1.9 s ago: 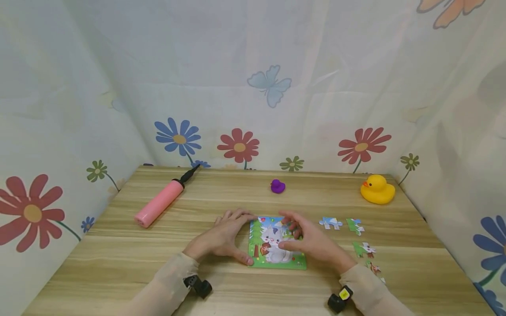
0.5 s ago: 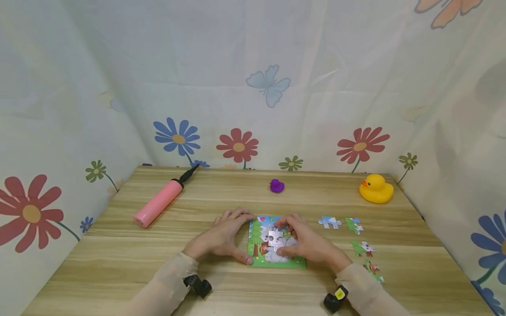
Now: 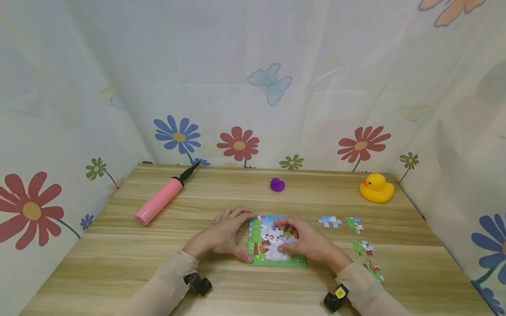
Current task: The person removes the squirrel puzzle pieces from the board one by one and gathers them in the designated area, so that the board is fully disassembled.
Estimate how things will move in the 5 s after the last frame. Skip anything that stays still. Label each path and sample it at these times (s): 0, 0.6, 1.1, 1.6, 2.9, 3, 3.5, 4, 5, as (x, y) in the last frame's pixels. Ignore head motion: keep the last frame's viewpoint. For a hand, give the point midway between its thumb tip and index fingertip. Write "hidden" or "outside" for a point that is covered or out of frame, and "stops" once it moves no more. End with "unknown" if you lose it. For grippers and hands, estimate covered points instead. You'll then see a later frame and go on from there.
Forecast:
squirrel face puzzle piece: (274, 234) (275, 235) (275, 235) (287, 221) (336, 230) (337, 235) (336, 243) stops
right hand: (270, 233) (271, 233) (271, 230) (282, 217) (330, 226) (329, 229) (329, 237) (328, 239) (330, 235)

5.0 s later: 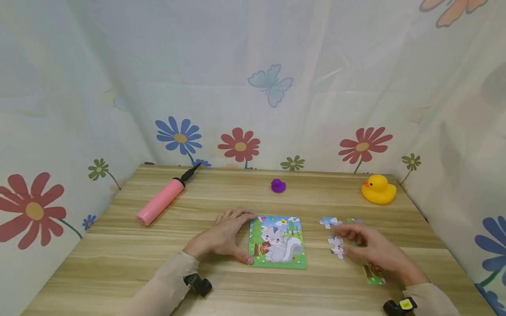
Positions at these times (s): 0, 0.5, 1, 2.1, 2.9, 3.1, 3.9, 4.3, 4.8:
right hand: (330, 236) (334, 222) (325, 205) (275, 235) (272, 249) (271, 249) (270, 255) (272, 255) (275, 248)

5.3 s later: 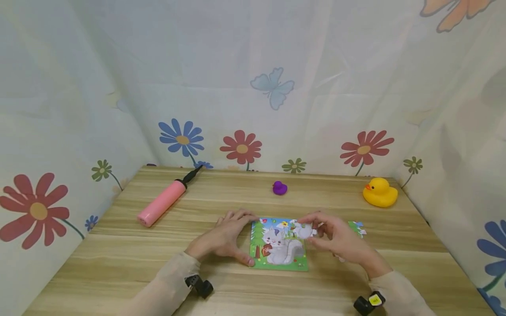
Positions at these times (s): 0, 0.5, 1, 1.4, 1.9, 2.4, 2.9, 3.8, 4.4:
squirrel body puzzle piece: (303, 231) (334, 225) (344, 249) (349, 266) (348, 275) (348, 277) (348, 277) (343, 276) (343, 276)
right hand: (297, 229) (326, 223) (336, 244) (340, 260) (339, 269) (338, 271) (338, 270) (343, 247) (330, 203)

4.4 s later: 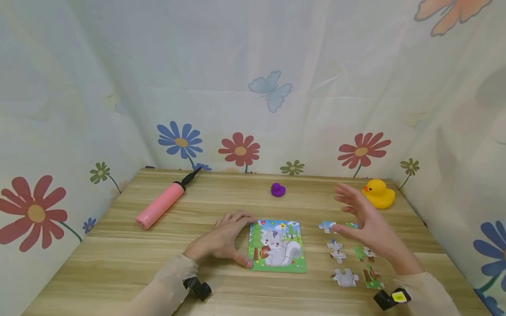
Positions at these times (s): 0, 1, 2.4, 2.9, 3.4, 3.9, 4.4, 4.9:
sky and flower corner puzzle piece: (293, 229) (293, 229) (292, 232) (291, 232) (290, 229) (290, 229) (296, 221) (313, 211)
right hand: (328, 204) (286, 211) (279, 235) (279, 236) (282, 227) (283, 226) (290, 219) (306, 210)

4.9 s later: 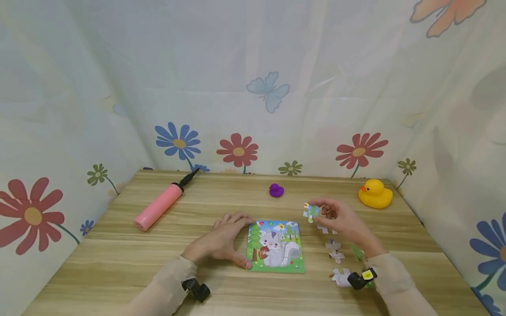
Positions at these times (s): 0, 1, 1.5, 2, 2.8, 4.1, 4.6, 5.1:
sky and flower corner puzzle piece: (311, 212) (308, 227) stops
right hand: (304, 211) (301, 224) (301, 225) (301, 225) (301, 205) (279, 242) stops

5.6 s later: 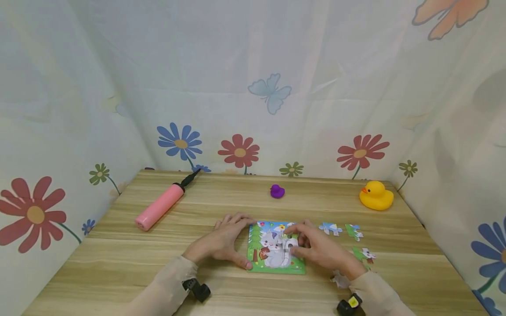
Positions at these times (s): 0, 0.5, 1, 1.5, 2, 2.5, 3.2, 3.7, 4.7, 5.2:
squirrel tail puzzle piece: (291, 243) (300, 226) (314, 214) (322, 219) (316, 248) (314, 253) (314, 254) (314, 254) hidden hidden
right hand: (281, 239) (292, 225) (306, 214) (313, 219) (309, 244) (306, 249) (306, 249) (310, 235) (285, 248) (283, 254)

